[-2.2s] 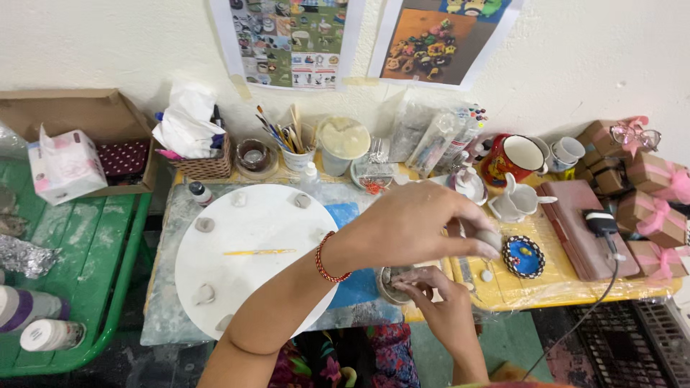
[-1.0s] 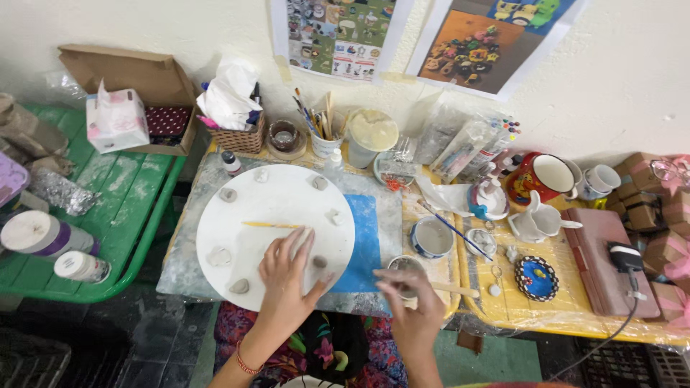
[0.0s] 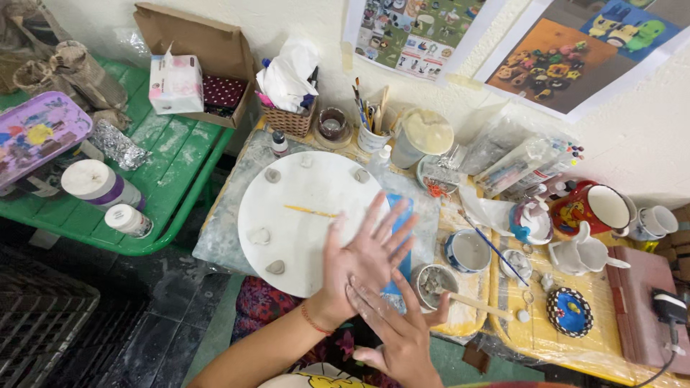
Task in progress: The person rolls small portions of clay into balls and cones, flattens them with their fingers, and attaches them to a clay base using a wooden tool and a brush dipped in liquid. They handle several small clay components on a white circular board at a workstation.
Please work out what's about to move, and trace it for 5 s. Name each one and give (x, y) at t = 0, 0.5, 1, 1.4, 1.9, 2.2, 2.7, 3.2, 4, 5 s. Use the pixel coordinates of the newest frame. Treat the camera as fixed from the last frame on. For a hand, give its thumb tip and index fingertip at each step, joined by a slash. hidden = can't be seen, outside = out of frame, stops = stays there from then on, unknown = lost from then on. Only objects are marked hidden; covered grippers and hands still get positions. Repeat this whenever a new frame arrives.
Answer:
oval grey clay piece: (354, 253) (354, 253) (354, 253) (354, 253) (362, 267) (366, 275) (377, 292) (374, 295) (377, 300) (380, 297)
small grey clay ball: hidden hidden hidden hidden hidden (427, 316) (407, 303) (403, 299) (388, 294) (394, 294)
left hand: (343, 218)/(394, 198) (427, 245)/(467, 244) (416, 251)/(447, 243) (420, 257)/(452, 243) (367, 282)/(373, 255) (365, 283)/(368, 257) (373, 288)/(373, 268) (369, 288)/(368, 271) (368, 291)/(370, 275) (378, 300)/(377, 264)
right hand: (358, 342)/(364, 289) (428, 328)/(434, 288) (423, 317)/(426, 296) (415, 307)/(423, 297) (440, 321)/(441, 311) (424, 324)/(429, 313) (407, 310)/(412, 298) (401, 306)/(410, 297) (387, 302)/(397, 288) (403, 297)/(402, 282)

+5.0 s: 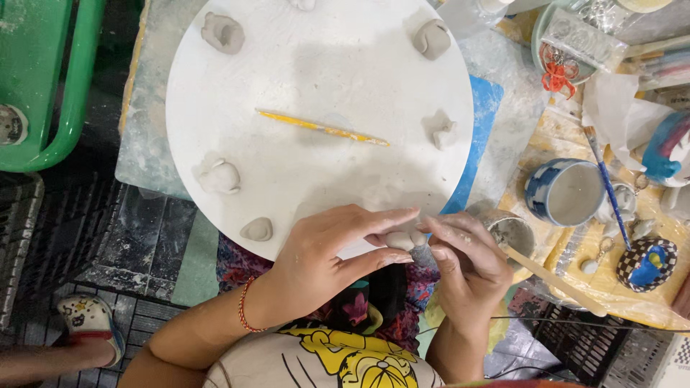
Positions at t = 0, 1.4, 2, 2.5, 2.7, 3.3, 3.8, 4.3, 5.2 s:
yellow sculpting tool: (322, 128) (322, 128) (322, 128) (322, 128) (322, 128) (322, 128) (349, 150) (480, 256) (483, 274)
oval grey clay piece: (398, 240) (403, 245) (393, 245) (395, 243) (395, 246) (389, 248) (383, 251) (395, 256) (400, 258)
small grey clay ball: (418, 239) (422, 248) (410, 240) (425, 240) (436, 238) (415, 218) (397, 201) stops
left hand: (399, 266)/(409, 214) (404, 267)/(418, 222) (398, 265)/(413, 227) (389, 254)/(402, 227) (385, 253)/(397, 235) (383, 259)/(395, 233) (382, 268)/(389, 240) (393, 271)/(398, 247) (397, 270)/(405, 244)
right hand: (429, 243)/(434, 223) (431, 261)/(443, 231) (452, 251)/(455, 232) (425, 244)/(427, 231) (445, 243)/(441, 227) (400, 204)/(401, 180) (396, 171)/(410, 158) (531, 260)/(509, 259) (537, 284)/(518, 271)

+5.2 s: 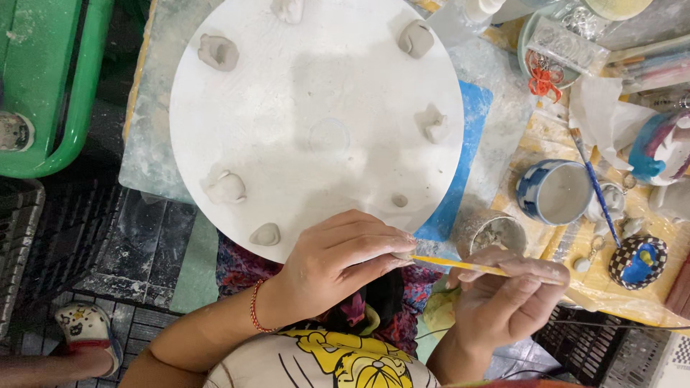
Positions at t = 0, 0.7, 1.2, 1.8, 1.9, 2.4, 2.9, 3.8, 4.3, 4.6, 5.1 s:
yellow sculpting tool: (483, 268) (483, 272) (488, 276) (485, 282) (472, 275) (476, 277) (486, 277) (443, 189) (493, 211) (433, 209) (458, 210)
oval grey clay piece: (403, 254) (405, 258) (405, 261) (406, 261) (405, 259) (405, 260) (405, 259) (400, 249) (384, 226) (373, 232) (368, 231)
small grey clay ball: (400, 200) (400, 200) (400, 200) (400, 200) (400, 200) (400, 200) (400, 200) (400, 200) (402, 208) (404, 213) (406, 221)
left hand: (399, 266)/(408, 241) (399, 268)/(409, 245) (398, 272)/(410, 250) (399, 272)/(410, 252) (400, 273)/(409, 252) (401, 271)/(410, 251) (399, 268)/(407, 249) (404, 263)/(410, 242) (378, 240)/(389, 215) (367, 249)/(379, 216) (371, 245)/(368, 224)
right hand: (535, 279)/(517, 267) (537, 283)/(518, 269) (544, 290)/(522, 269) (541, 295)/(513, 275) (534, 291)/(510, 271) (530, 292)/(511, 275) (552, 290)/(508, 274) (473, 201)/(474, 196) (501, 247)/(491, 233) (396, 229)/(423, 237) (403, 229)/(444, 240)

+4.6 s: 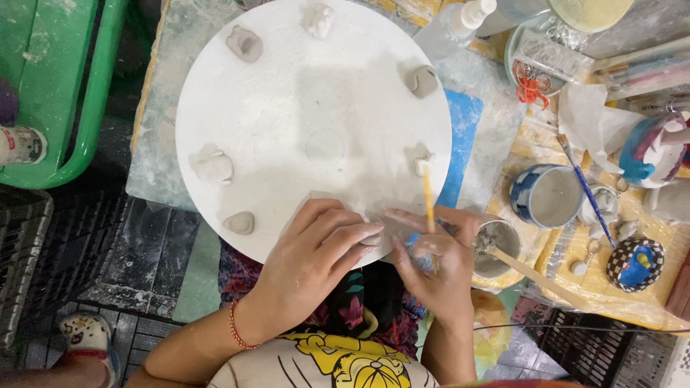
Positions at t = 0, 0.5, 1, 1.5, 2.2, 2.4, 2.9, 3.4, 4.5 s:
yellow sculpting tool: (430, 216) (454, 216) (464, 254) (468, 294) (462, 284) (460, 288) (467, 284) (463, 287) (466, 292)
small grey clay ball: (399, 220) (403, 228) (402, 275) (389, 264) (386, 274) (388, 274) stops
left hand: (366, 256)/(375, 224) (368, 252)/(365, 231) (385, 282)/(403, 243) (377, 269)/(392, 253) (377, 274)/(394, 264) (376, 273)/(394, 263) (378, 266)/(393, 259) stops
right hand: (394, 237)/(420, 243) (401, 236)/(440, 245) (401, 276)/(446, 282) (541, 318)/(475, 289) (481, 283)/(482, 279) (479, 284)/(481, 280) (486, 284)/(494, 278) (483, 284)/(484, 280) (483, 288)/(482, 285)

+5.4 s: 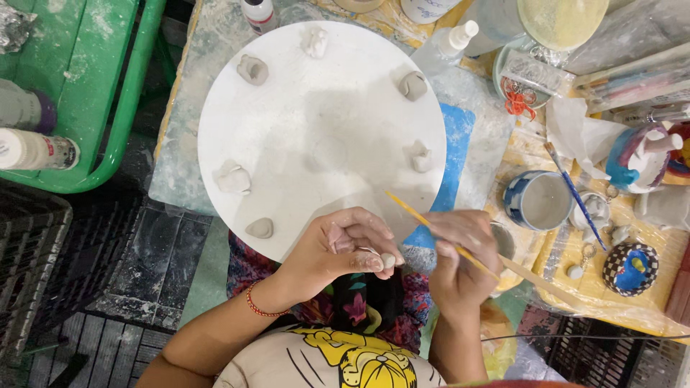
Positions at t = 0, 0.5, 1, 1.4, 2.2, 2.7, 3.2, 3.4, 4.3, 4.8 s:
yellow sculpting tool: (442, 236) (409, 192) stops
oval grey clay piece: hidden hidden hidden hidden (397, 244) (401, 245) (401, 245) (400, 247) (405, 262) (409, 265)
small grey clay ball: (388, 260) (395, 265) (449, 286) (575, 254) hidden hidden hidden hidden (445, 268) (426, 268)
left hand: (376, 259)/(386, 240) (384, 263)/(384, 247) (405, 282)/(406, 253) (405, 264)/(410, 242) (390, 261)/(395, 234) (395, 258)/(397, 233) (396, 257)/(399, 236) (395, 255)/(399, 236) (401, 280)/(405, 252) (403, 276)/(411, 253)
right hand: (436, 232)/(437, 228) (392, 285)/(408, 251) (439, 290)/(462, 277) (579, 263)/(602, 255) (555, 201)/(562, 191) (555, 200)/(564, 191) (553, 199)/(563, 191) (553, 199)/(562, 191) (443, 279)/(459, 262) (419, 281)/(438, 260)

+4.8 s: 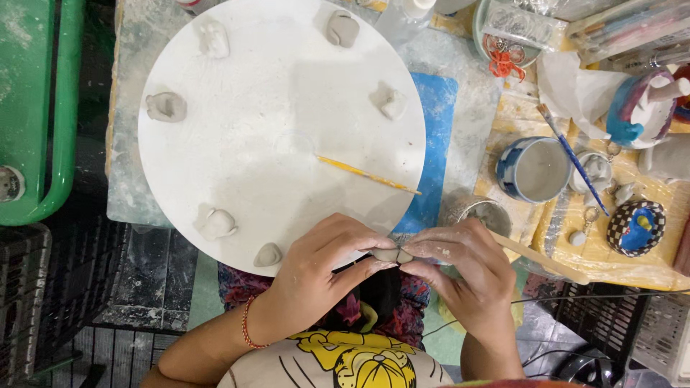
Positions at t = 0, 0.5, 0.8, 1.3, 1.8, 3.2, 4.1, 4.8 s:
oval grey clay piece: (385, 254) (384, 254) (390, 259) (397, 259) (397, 260) (395, 244) (394, 246) (391, 238)
small grey clay ball: (404, 255) (402, 255) (408, 263) (416, 260) (413, 264) (410, 248) (408, 246) (405, 239)
left hand: (380, 266)/(384, 242) (380, 265)/(385, 241) (388, 275)/(395, 250) (390, 273)/(406, 248) (391, 272)/(402, 255) (393, 255)/(398, 227) (393, 259)/(398, 237) (391, 251)/(398, 229)
right hand: (398, 269)/(415, 246) (400, 270)/(413, 248) (408, 280)/(426, 246) (418, 279)/(425, 250) (408, 276)/(414, 256) (400, 261)/(409, 235) (425, 253)/(413, 231) (428, 254)/(418, 229)

